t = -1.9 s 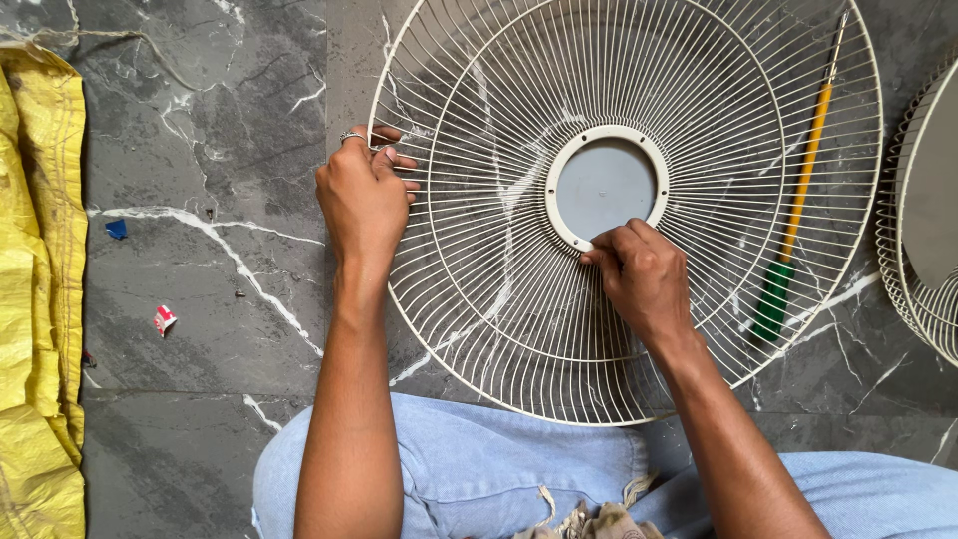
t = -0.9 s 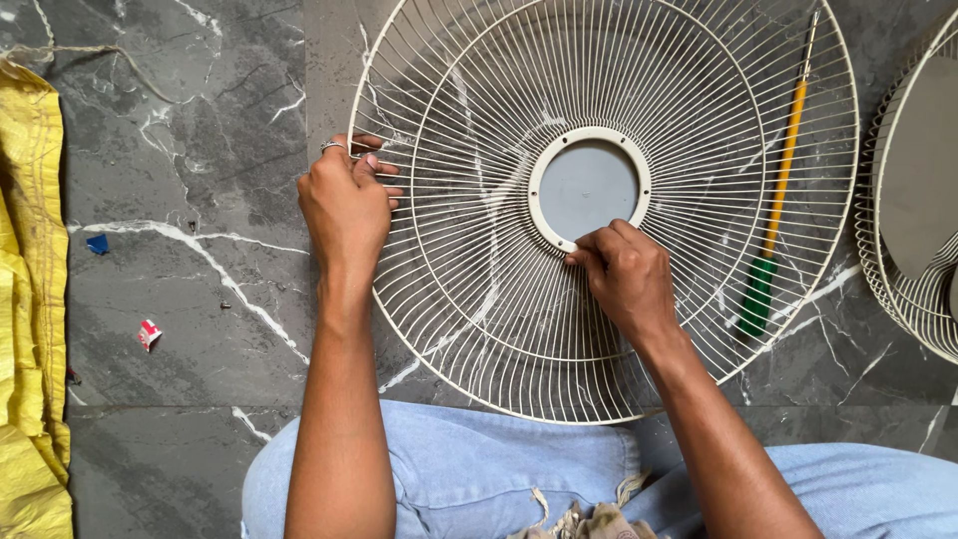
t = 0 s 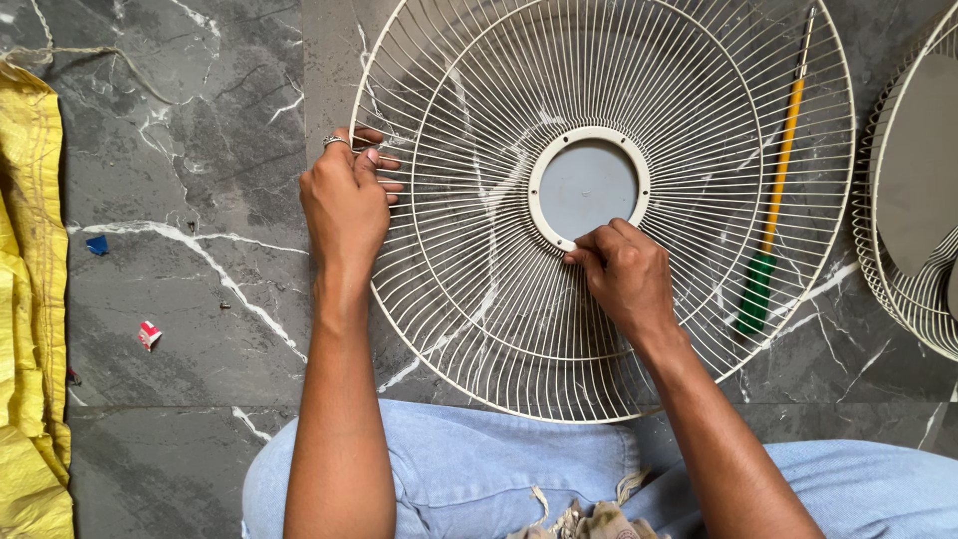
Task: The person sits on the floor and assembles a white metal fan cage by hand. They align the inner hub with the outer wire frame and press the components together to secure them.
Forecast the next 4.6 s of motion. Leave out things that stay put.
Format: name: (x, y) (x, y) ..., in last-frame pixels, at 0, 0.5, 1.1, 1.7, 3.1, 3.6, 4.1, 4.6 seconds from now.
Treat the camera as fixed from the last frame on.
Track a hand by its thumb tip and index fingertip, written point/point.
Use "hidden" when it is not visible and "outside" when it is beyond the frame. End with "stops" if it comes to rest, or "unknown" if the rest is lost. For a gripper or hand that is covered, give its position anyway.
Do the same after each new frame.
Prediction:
left hand: (369, 148)/(382, 142) (369, 149)/(382, 141) (376, 141)/(360, 131) (369, 142)/(374, 136) (367, 139)/(373, 147) (368, 140)/(374, 147) (368, 138)/(374, 142) (368, 134)/(374, 137)
right hand: (569, 253)/(582, 249) (570, 254)/(581, 249) (671, 227)/(662, 207) (633, 238)/(627, 230) (627, 236)/(618, 235) (621, 240)/(609, 238) (643, 234)/(619, 218) (644, 236)/(615, 220)

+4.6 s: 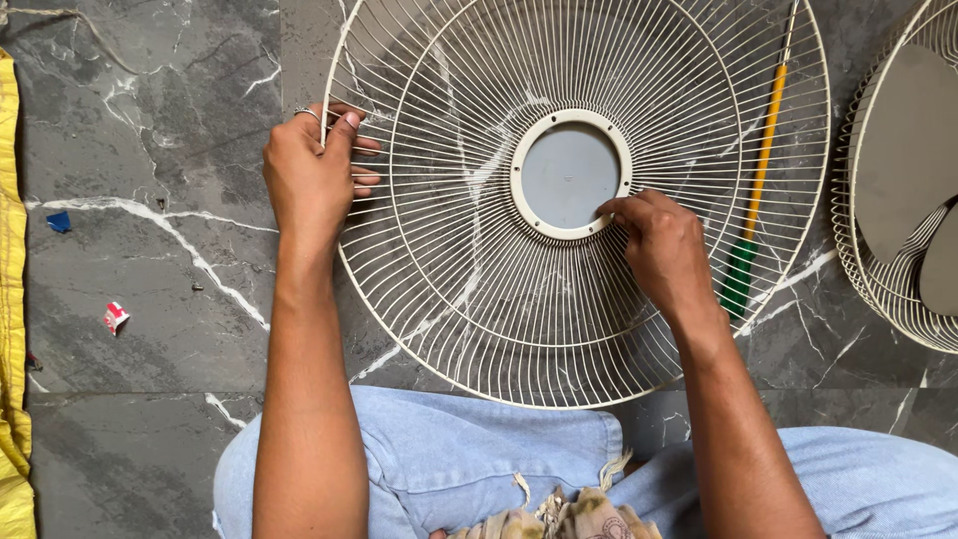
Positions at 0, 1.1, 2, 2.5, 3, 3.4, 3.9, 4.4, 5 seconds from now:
left hand: (353, 112)/(360, 116) (351, 111)/(359, 112) (354, 112)/(363, 115) (362, 118)/(366, 113) (360, 126)/(368, 120) (358, 123)/(364, 117) (353, 142)/(353, 128) (354, 133)/(350, 113) (354, 133)/(346, 106)
right hand: (634, 222)/(605, 205) (642, 211)/(614, 188) (632, 223)/(612, 193) stops

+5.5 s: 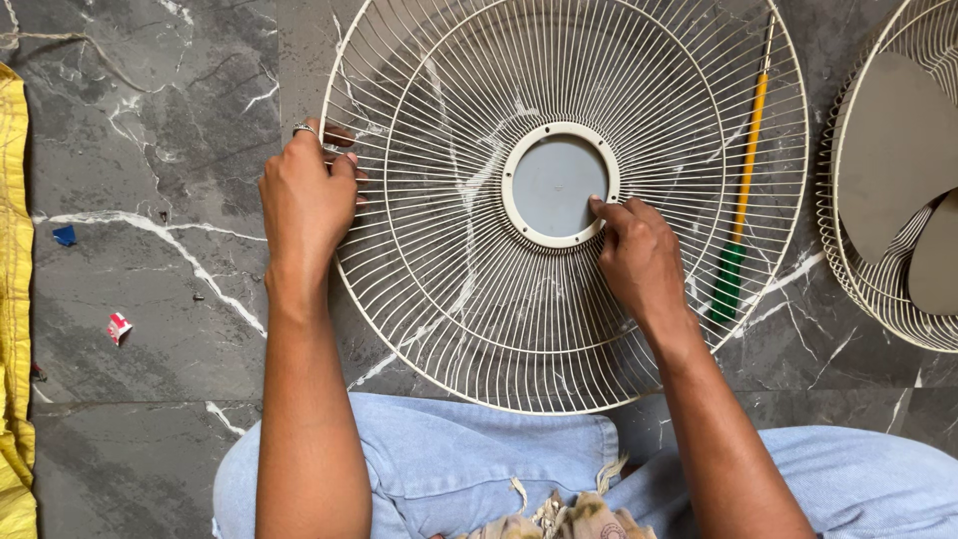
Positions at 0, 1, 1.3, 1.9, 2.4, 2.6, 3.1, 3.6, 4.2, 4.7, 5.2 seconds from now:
left hand: (348, 151)/(337, 138) (355, 146)/(333, 135) (357, 144)/(334, 137) (357, 146)/(336, 134) (354, 142)/(335, 137) (349, 139)/(333, 134) (349, 141)/(335, 137) (349, 140)/(330, 128) (347, 140)/(324, 120) (346, 139)/(334, 132) (346, 140)/(322, 123)
right hand: (614, 226)/(598, 201) (594, 238)/(583, 232) (588, 237)/(579, 233) (578, 241)/(579, 237) (584, 239)/(588, 234) (583, 238)/(589, 237) (587, 241)/(589, 236) (592, 241)/(598, 236) (598, 242)/(600, 233) (587, 244)/(583, 236) (598, 233)/(599, 220)

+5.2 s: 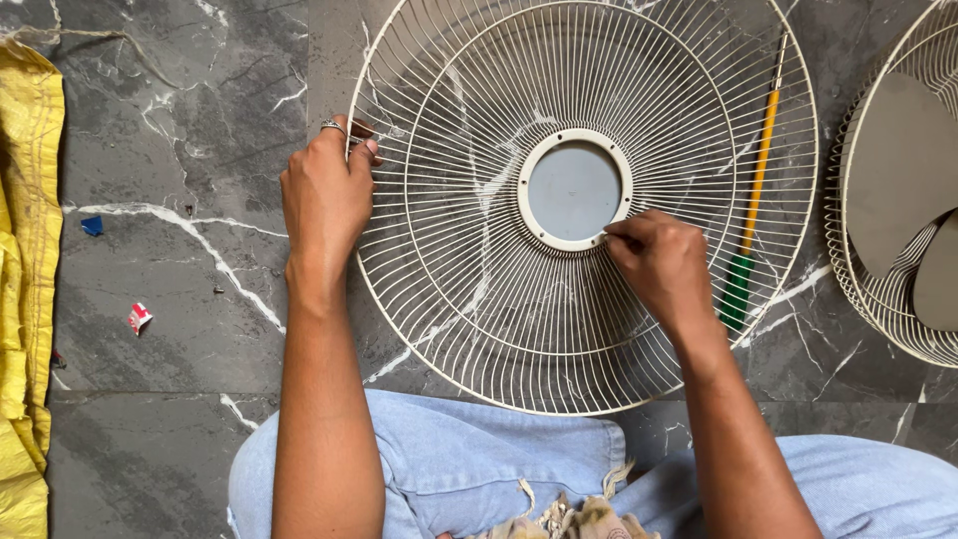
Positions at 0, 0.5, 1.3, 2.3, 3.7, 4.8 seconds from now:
left hand: (369, 140)/(345, 124) (369, 138)/(350, 123) (589, 235)/(588, 230) (544, 210)/(540, 200) (519, 190)/(512, 183) (521, 190)/(514, 182)

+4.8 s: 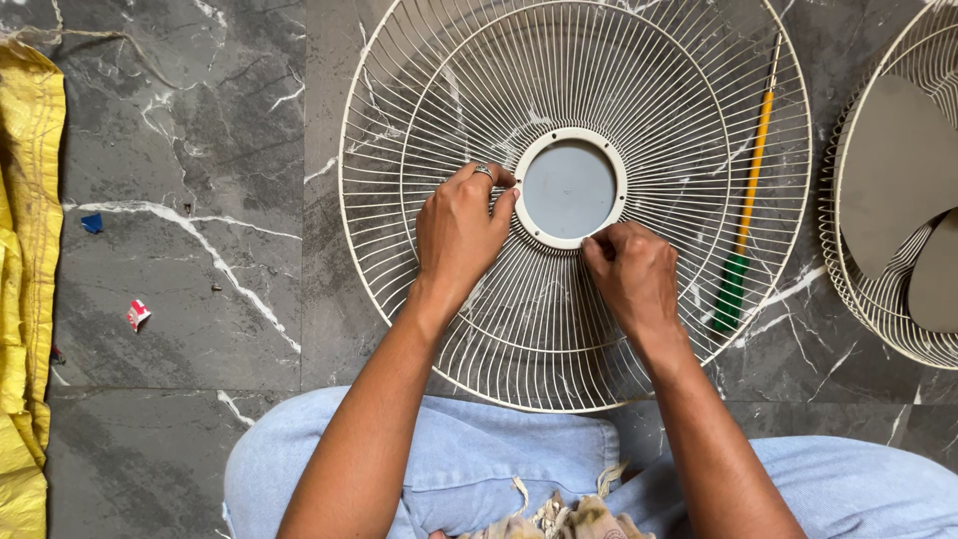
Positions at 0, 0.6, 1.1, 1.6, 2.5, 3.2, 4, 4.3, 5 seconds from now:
small dark screw: (216, 287) (216, 287) (216, 287) (216, 287) hidden (460, 291) (505, 190) (502, 188) hidden
left hand: (513, 194)/(506, 187) (515, 193)/(508, 187) (514, 193)/(507, 188) (515, 195)/(507, 186) (334, 197)/(293, 193) (509, 246)/(509, 224) (503, 198)/(504, 184) stops
right hand: (590, 242)/(598, 241) (591, 242)/(592, 233) (590, 239)/(603, 242) (589, 238)/(604, 242) (515, 304)/(532, 285) (512, 268)/(510, 245) (558, 177)/(557, 167) (555, 173)/(554, 161) (557, 165)/(564, 158)

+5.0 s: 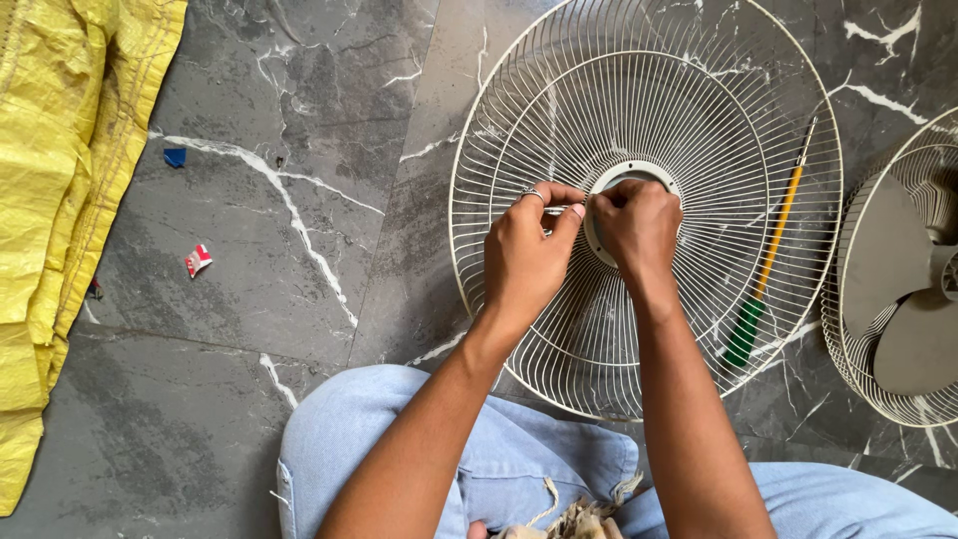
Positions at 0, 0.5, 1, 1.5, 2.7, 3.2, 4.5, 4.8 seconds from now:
left hand: (579, 206)/(579, 201) (582, 209)/(581, 203) (585, 224)/(588, 217) (592, 244)/(589, 244) (505, 146)/(512, 146) (511, 152)/(517, 149) (517, 152)/(519, 155) (517, 161)/(518, 162)
right hand: (600, 195)/(606, 192) (595, 199)/(598, 190) (633, 218)/(627, 205) (608, 250)/(605, 238) (552, 237)/(563, 228) (561, 228)/(568, 224) (606, 180)/(610, 183) (611, 175)/(613, 179)

